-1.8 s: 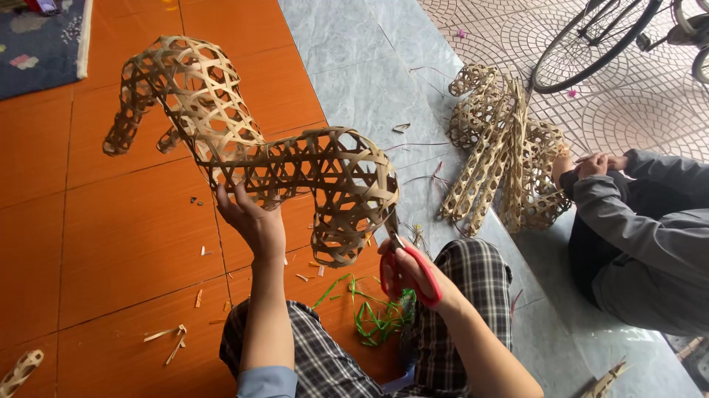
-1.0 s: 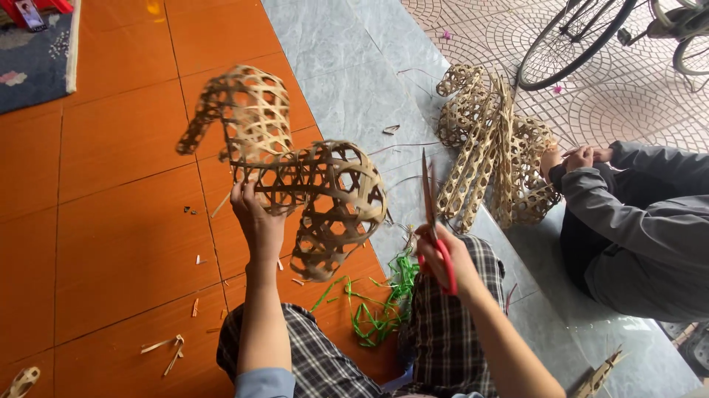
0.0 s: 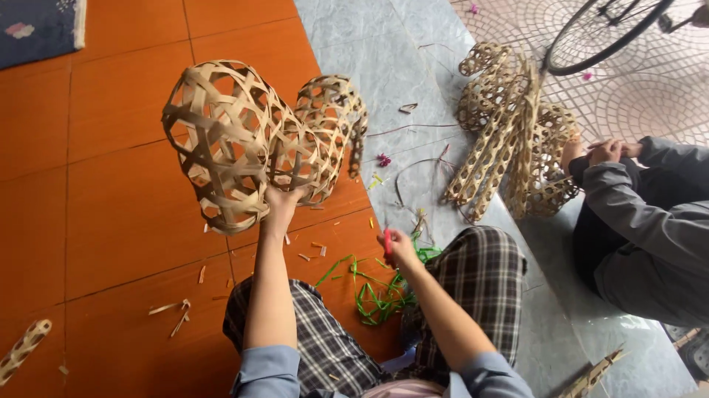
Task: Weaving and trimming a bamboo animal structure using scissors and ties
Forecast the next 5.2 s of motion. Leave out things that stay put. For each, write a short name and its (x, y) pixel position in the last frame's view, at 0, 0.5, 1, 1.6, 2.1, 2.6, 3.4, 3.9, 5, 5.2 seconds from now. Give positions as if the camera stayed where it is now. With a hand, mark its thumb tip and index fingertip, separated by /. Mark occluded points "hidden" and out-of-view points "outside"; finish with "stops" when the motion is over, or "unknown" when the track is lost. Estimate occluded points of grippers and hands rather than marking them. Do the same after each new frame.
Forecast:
woven bamboo horse frame: (301, 149) (295, 180) (341, 95) (329, 94) (305, 88) (301, 96) (307, 95) (343, 122) (297, 242) (294, 249)
red-handled scissors: (388, 241) (382, 281) stops
left hand: (316, 186)/(293, 166) (270, 196)/(248, 169) (324, 166)/(310, 153) (305, 163)/(296, 152) (293, 157)/(281, 146) (305, 165)/(308, 162) (299, 157)/(274, 150) (322, 172)/(308, 156) (306, 285)/(306, 280) (296, 289)/(300, 275)
right hand: (376, 236)/(381, 237) (377, 168)/(423, 138) (383, 148)/(378, 158) (383, 158)/(366, 190) (372, 173)/(366, 177) (380, 151)/(364, 161) (387, 230)/(390, 237) (376, 181)/(377, 184) (368, 191)/(379, 181) (372, 201)/(379, 186)

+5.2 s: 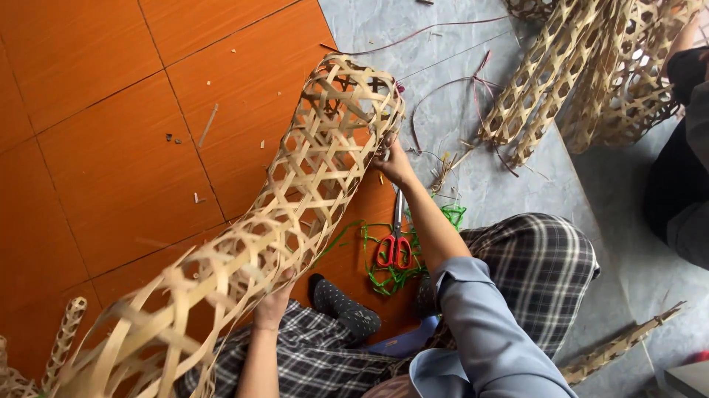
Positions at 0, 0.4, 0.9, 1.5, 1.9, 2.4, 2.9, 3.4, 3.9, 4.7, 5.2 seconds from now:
woven bamboo horse frame: (277, 232) (265, 245) (263, 242) (219, 196) (146, 151) (138, 177) (114, 192) (161, 163) (268, 140) (183, 138) (115, 173)
woven bamboo leg tube: (530, 73) (530, 73) (530, 73) (527, 69) outside (299, 127) (195, 201) (207, 230) (221, 298) (362, 261) (407, 276)
left hand: (287, 274)/(288, 260) (272, 289)/(264, 271) (274, 279)/(264, 265) (236, 235)/(197, 218) (160, 194)/(191, 178) (141, 218)/(194, 188) (133, 222)/(156, 201) (191, 199)/(196, 191) (279, 190)/(275, 183) (191, 189)/(188, 171) (174, 214)/(105, 211)
right hand: (369, 158)/(379, 136) (389, 147)/(385, 139) (404, 158)/(388, 137) (475, 131)/(493, 126) (509, 38)/(510, 49) (354, 243)/(356, 221) (333, 284)/(333, 276) (324, 241)/(318, 227) (237, 186)/(251, 179) (259, 187)/(268, 189) (255, 208)/(258, 204)

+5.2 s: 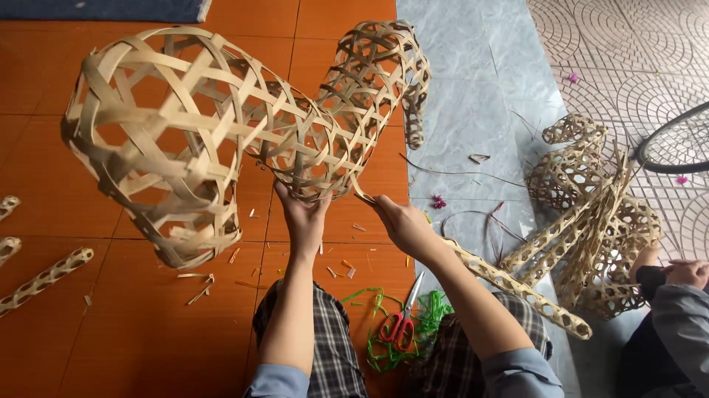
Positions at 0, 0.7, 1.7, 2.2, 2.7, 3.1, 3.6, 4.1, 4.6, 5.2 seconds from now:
woven bamboo horse frame: (321, 149) (366, 162) (359, 165) (361, 166) (364, 164) (365, 171) (354, 160) (354, 163) (365, 167) (361, 164)
woven bamboo leg tube: (487, 271) (466, 263) (427, 272) (423, 270) (417, 267) (416, 273) (421, 272) (419, 277) stops
left hand: (334, 187)/(293, 167) (358, 212)/(336, 192) (367, 203)/(328, 187) (367, 201)/(320, 181) (376, 203)/(336, 178) (372, 207)/(350, 188) (359, 197)/(324, 178) (359, 198)/(316, 180) (367, 208)/(333, 176) (370, 205)/(332, 170)
right hand: (376, 209)/(377, 209) (383, 195)/(395, 190) (389, 196)/(393, 192) (391, 194)/(395, 189) (392, 191)/(395, 199) (390, 200)/(386, 201) (383, 214)/(386, 199) (386, 212)/(381, 193) (388, 206)/(394, 198) (390, 212)/(387, 191)

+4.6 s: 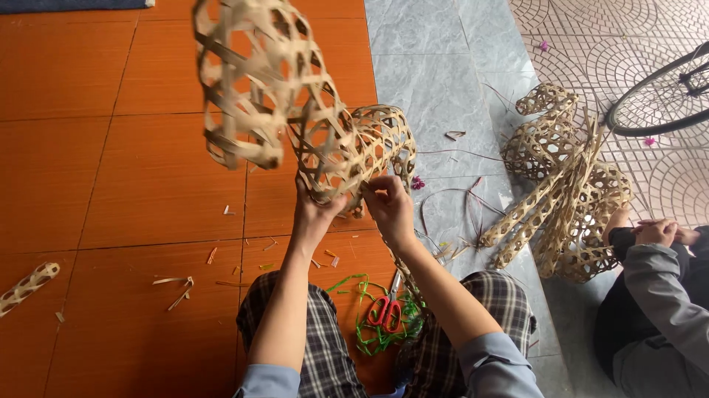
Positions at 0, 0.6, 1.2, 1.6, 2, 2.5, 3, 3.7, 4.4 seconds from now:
woven bamboo leg tube: (397, 263) (400, 266) (395, 262) (407, 276) (402, 279) (400, 272) (399, 265) (393, 270) (364, 238)
left hand: (343, 198)/(305, 166) (346, 194)/(303, 161) (341, 201)/(311, 169) (345, 207)/(321, 175) (339, 193)/(309, 169) (329, 205)/(311, 181) (323, 211)/(310, 180) (337, 195)/(307, 169) (349, 189)/(316, 175)
right hand: (366, 193)/(371, 185) (368, 199)/(363, 178) (363, 197)/(366, 190) (365, 191)/(375, 189) (368, 204)/(375, 185) (360, 201)/(363, 185) (355, 199)/(356, 189) (351, 203)/(368, 185) (350, 206)/(352, 196)

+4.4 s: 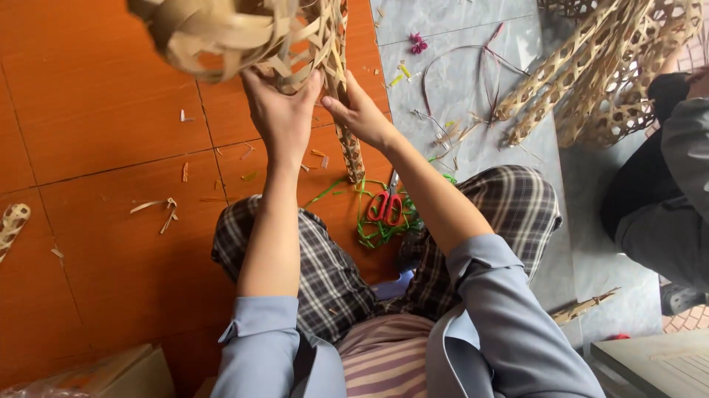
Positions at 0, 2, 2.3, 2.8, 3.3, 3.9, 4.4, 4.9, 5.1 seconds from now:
woven bamboo horse frame: (299, 39) (290, 54) (291, 57) (285, 46) (293, 41) (285, 56) (274, 57) (264, 49) (268, 44)
woven bamboo leg tube: (347, 138) (339, 148) (345, 151) (345, 155) (336, 160) (312, 168) (303, 163) (285, 155) (292, 164)
green plastic tie strip: (327, 190) (327, 190) (327, 190) (327, 190) (327, 190) (327, 190) (342, 182) (329, 159) (349, 116)
left hand: (313, 73)/(261, 58) (305, 99)/(278, 70) (307, 101)/(269, 72) (282, 92)/(235, 60) (290, 108)/(288, 108) (304, 119)/(278, 116) (294, 122)/(271, 113) (286, 125)/(263, 114) (287, 114)/(264, 103)
right hand: (322, 97)/(323, 81) (311, 106)/(316, 90) (309, 112)/(318, 88) (311, 136)/(323, 128) (303, 141)/(318, 137) (307, 136)/(301, 118) (323, 192)/(324, 199) (325, 174)/(326, 171) (356, 130)/(358, 131)

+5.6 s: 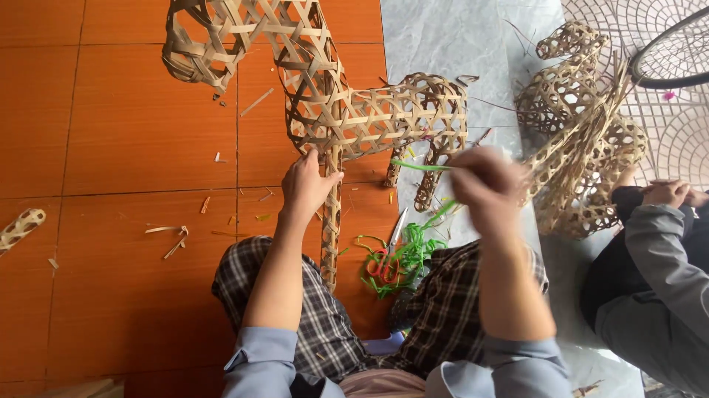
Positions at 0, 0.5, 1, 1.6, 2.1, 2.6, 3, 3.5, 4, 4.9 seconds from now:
woven bamboo horse frame: (338, 114) (340, 119) (340, 119) (345, 121) (375, 115) (390, 117) (396, 124) (397, 126) (377, 125) (359, 117)
woven bamboo leg tube: (331, 216) (335, 215) (336, 219) (338, 219) (349, 212) (365, 222) (357, 212) (350, 210) (341, 228) (337, 219)
green plastic tie strip: (443, 171) (365, 171) (368, 211) (371, 209) (378, 196) (394, 197) (393, 196) (373, 176) (366, 178) (352, 181)
left hand: (338, 173)/(316, 156) (341, 179)/(324, 164) (346, 179)/(321, 160) (336, 170)/(326, 158) (345, 163)/(355, 158) (361, 165)/(366, 166) (362, 164)/(366, 167) (355, 173)/(351, 185) (373, 175)/(365, 186) (341, 171)/(353, 174)
right hand: (441, 176)/(452, 168) (357, 174)/(357, 170) (344, 174)/(337, 167) (340, 186)/(330, 167) (360, 178)/(354, 161) (374, 179)/(369, 164) (371, 186)/(369, 170) (365, 185)/(365, 173) (356, 183)/(357, 186) (365, 176)/(354, 167)

